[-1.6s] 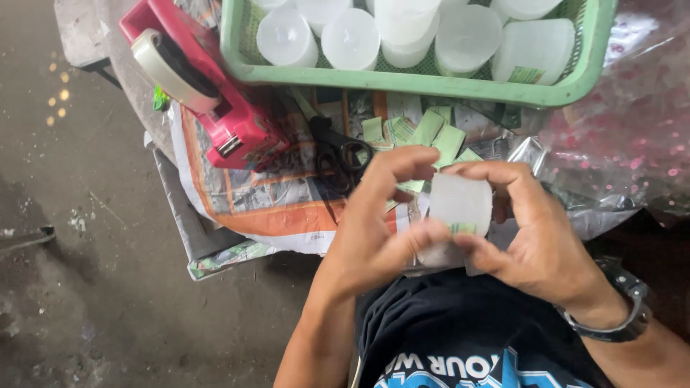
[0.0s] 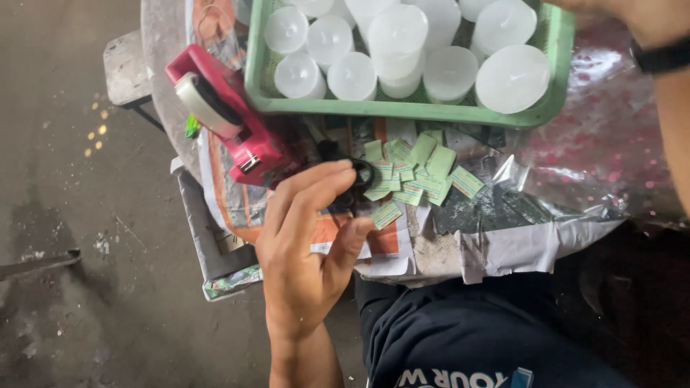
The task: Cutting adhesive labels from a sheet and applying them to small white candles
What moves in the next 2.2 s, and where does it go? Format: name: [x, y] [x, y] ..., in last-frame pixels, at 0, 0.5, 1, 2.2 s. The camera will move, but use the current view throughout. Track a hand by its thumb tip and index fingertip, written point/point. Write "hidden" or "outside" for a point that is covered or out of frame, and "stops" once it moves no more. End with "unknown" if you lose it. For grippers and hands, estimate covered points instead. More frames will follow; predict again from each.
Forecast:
left hand: [362, 215]/[349, 177] [400, 196]/[389, 193] [427, 162]/[408, 153] [439, 224]/[460, 202]

